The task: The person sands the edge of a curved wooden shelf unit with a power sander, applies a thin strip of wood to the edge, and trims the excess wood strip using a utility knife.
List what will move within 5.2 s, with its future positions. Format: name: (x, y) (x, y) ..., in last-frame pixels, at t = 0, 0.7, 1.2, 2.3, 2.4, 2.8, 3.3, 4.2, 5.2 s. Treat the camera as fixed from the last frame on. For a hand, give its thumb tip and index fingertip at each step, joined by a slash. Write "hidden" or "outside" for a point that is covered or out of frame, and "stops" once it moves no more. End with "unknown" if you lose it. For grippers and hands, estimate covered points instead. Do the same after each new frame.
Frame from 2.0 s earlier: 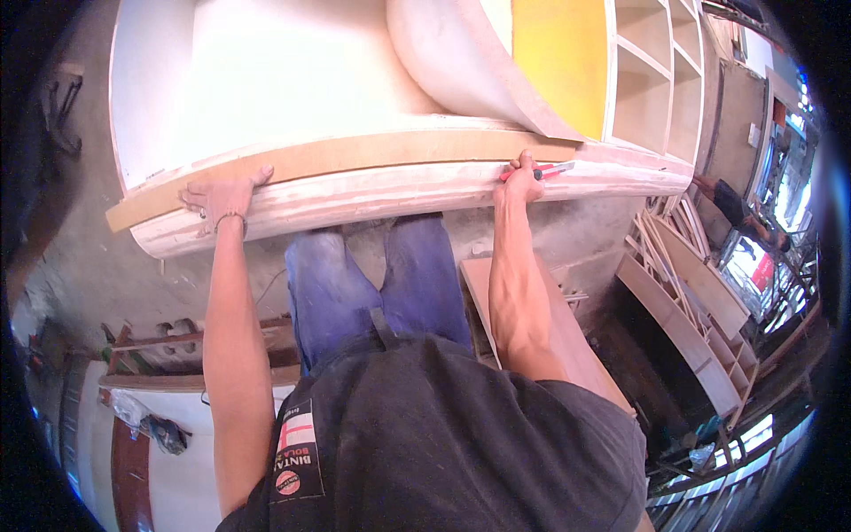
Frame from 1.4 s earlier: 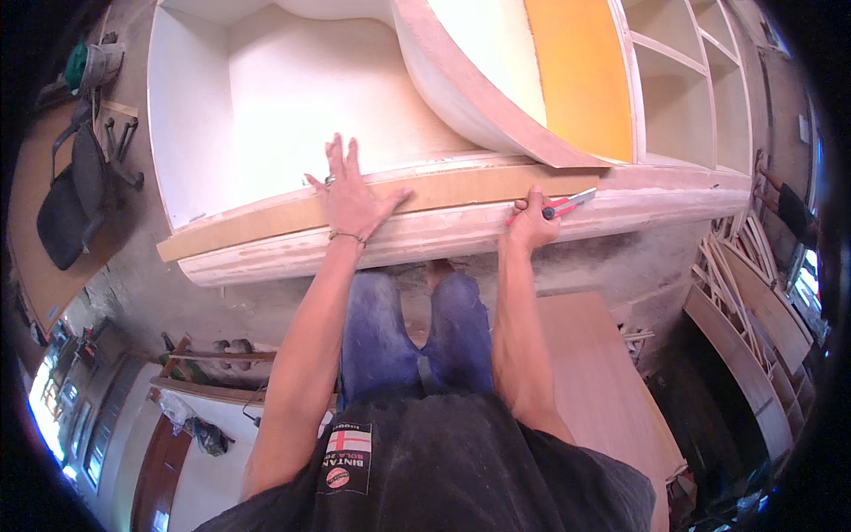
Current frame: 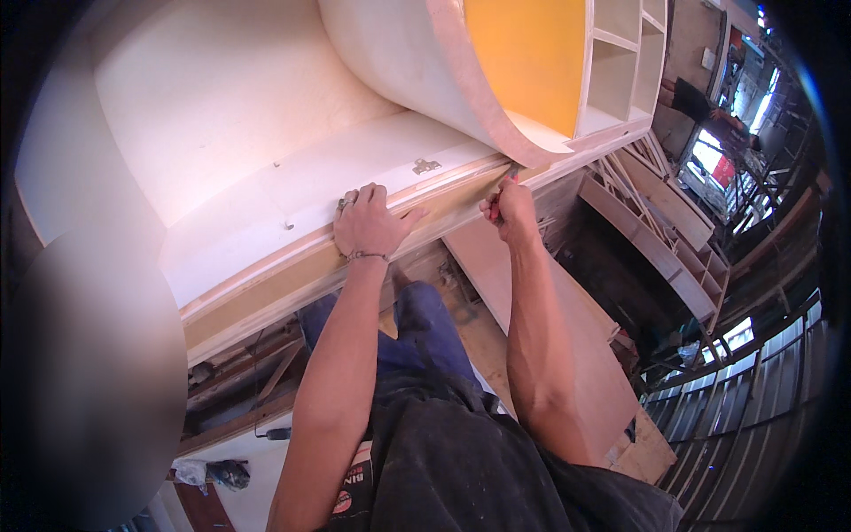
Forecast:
red utility knife: (507, 184) (500, 182) (479, 191) (509, 185) (513, 184) (507, 182) (483, 188) (507, 188) (508, 181)
right hand: (501, 180)/(492, 188) (490, 184)/(480, 192) (466, 193)/(458, 205) (501, 184)/(491, 195) (506, 181)/(495, 192) (503, 179)/(494, 190) (474, 192)/(466, 204) (503, 183)/(491, 197) (504, 175)/(494, 187)

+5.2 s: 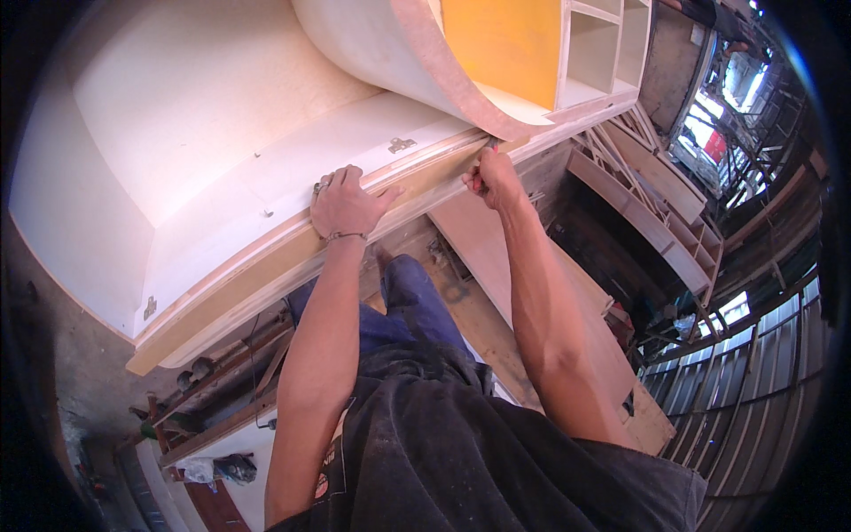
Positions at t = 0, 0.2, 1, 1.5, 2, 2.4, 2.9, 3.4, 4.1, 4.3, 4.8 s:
red utility knife: (487, 156) (486, 154) (472, 159) (445, 173) (425, 178) (420, 181) (420, 182) (399, 194) (364, 213) (381, 213) (473, 159)
left hand: (397, 192)/(357, 178) (398, 192)/(358, 177) (395, 193)/(359, 179) (397, 191)/(359, 177) (397, 189)/(359, 177) (374, 200)/(359, 173) (316, 231)/(279, 215) stops
right hand: (482, 150)/(473, 162) (481, 150)/(472, 160) (463, 159)/(455, 170) (431, 176)/(422, 188) (413, 183)/(402, 193) (410, 178)/(398, 191) (415, 179)/(406, 191) (390, 193)/(381, 210) (349, 213)/(340, 230) (378, 210)/(367, 224) (468, 157)/(456, 164)

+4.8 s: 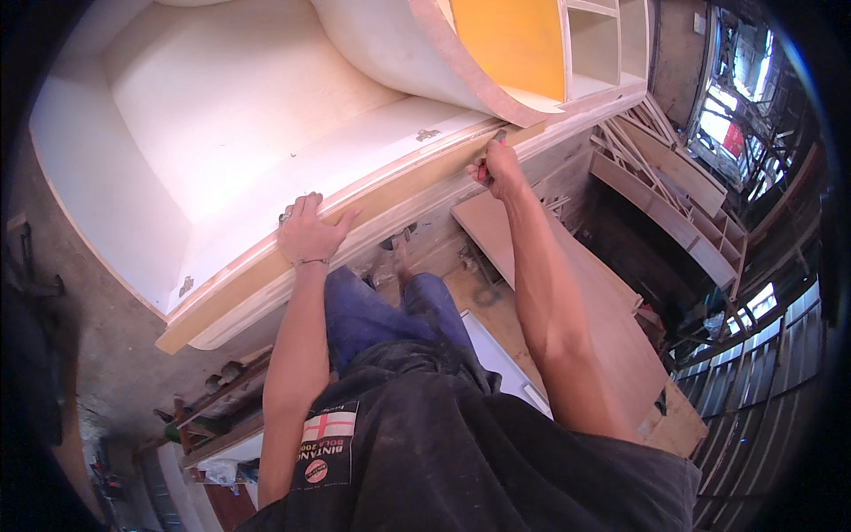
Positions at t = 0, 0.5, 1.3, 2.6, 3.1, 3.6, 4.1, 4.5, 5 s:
long thin wood strip: (351, 211) (351, 211) (351, 216) (349, 205) (367, 183) (369, 189) (321, 208) (299, 233) (270, 253)
red utility knife: (493, 146) (499, 144) (424, 176) (510, 274) (508, 231) (514, 197) (513, 182) (390, 207) (186, 310)
left hand: (354, 210)/(320, 201) (353, 212)/(320, 201) (355, 210)/(323, 200) (351, 200)/(326, 189) (327, 208)/(314, 197) (334, 213)/(288, 208) (257, 261)/(210, 322) (251, 263)/(193, 315) (243, 272)/(202, 299)
right hand: (489, 145)/(479, 152) (496, 139)/(486, 147) (415, 174)/(408, 191) (502, 275)/(500, 275) (505, 234)/(505, 237) (509, 204)/(507, 203) (512, 194)/(506, 184) (399, 224)/(390, 199) (200, 315)/(202, 297)

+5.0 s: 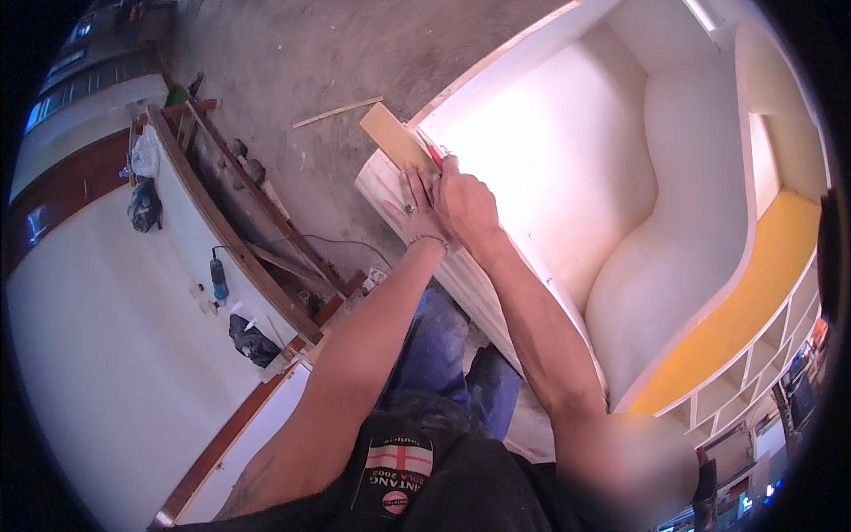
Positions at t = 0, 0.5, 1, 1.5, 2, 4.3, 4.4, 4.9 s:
red utility knife: (436, 157) (416, 147) (422, 154) (455, 188) (419, 145) (459, 197) (467, 209) (513, 265)
right hand: (435, 178)/(450, 179) (413, 166)/(432, 166) (419, 171)/(439, 175) (462, 209)/(474, 206) (422, 163)/(438, 164) (470, 218)/(478, 216) (479, 234)/(488, 229) (523, 287)/(530, 284)

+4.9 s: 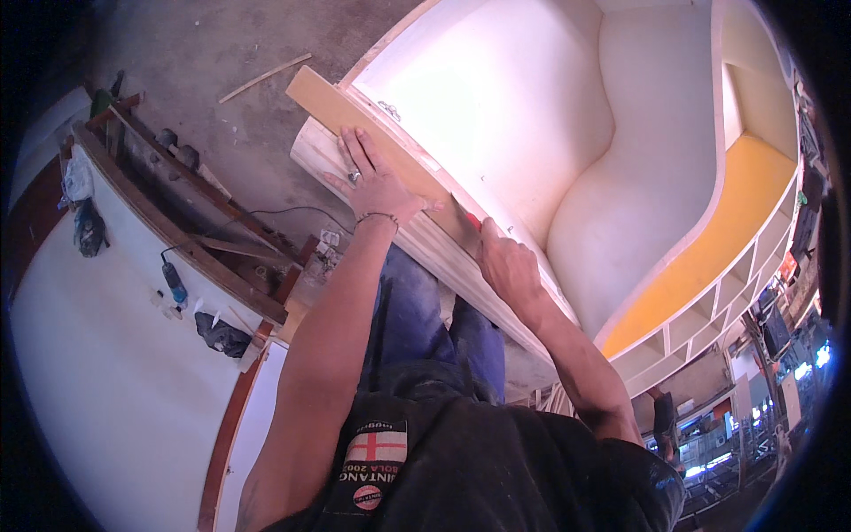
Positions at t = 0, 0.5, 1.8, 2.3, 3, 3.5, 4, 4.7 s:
long thin wood strip: (441, 208) (444, 209) (459, 221) (459, 226) (470, 234) (503, 251) (431, 308) (432, 415)
red utility knife: (475, 221) (462, 196) (492, 242) (513, 268) (565, 329) (472, 390) (441, 366) (397, 391)
right hand: (488, 243)/(495, 239) (472, 218)/(483, 210) (506, 263)/(509, 261) (523, 287)/(528, 284) (557, 339)/(565, 337) (465, 390)/(466, 393) (432, 365)/(429, 364) (396, 384)/(392, 380)

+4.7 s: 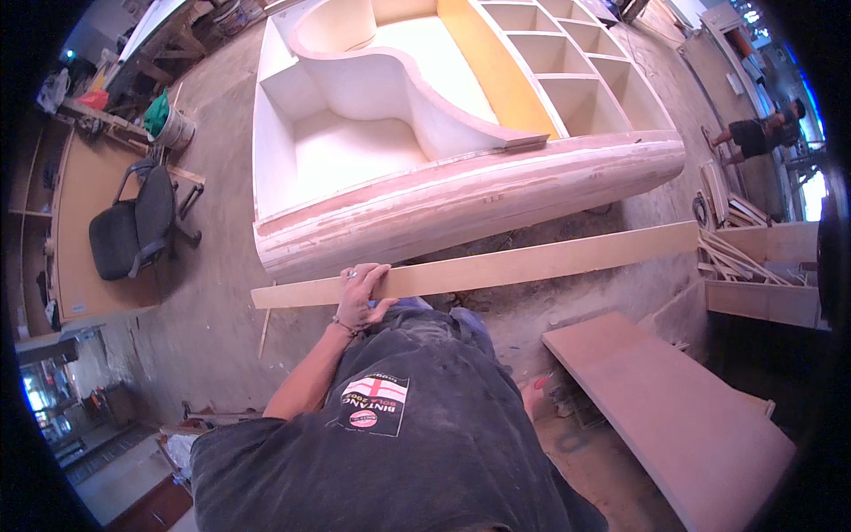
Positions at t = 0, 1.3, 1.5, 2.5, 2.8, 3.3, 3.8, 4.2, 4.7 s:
long thin wood strip: (445, 277) (575, 286) (597, 377) (641, 394) (611, 393) (612, 385) (614, 381) (596, 354) (596, 354)
red utility knife: (541, 383) (594, 404) (631, 421) (641, 430) (619, 429) (631, 429) (627, 433) (556, 385) (479, 211)
left hand: (395, 302)/(386, 267) (509, 352)/(517, 355) (520, 395)/(520, 393) (452, 257)/(438, 235) (405, 318)/(388, 311) (418, 291)/(399, 280) (396, 269)/(377, 258) (362, 190)/(354, 184) (376, 197)/(373, 199)
right hand: (530, 377)/(528, 381) (594, 372)/(601, 367) (633, 399)/(641, 391) (651, 417)/(648, 422) (624, 414)/(618, 419) (634, 415)/(628, 418) (636, 416)/(626, 420) (579, 369)/(566, 374) (473, 216)/(478, 209)

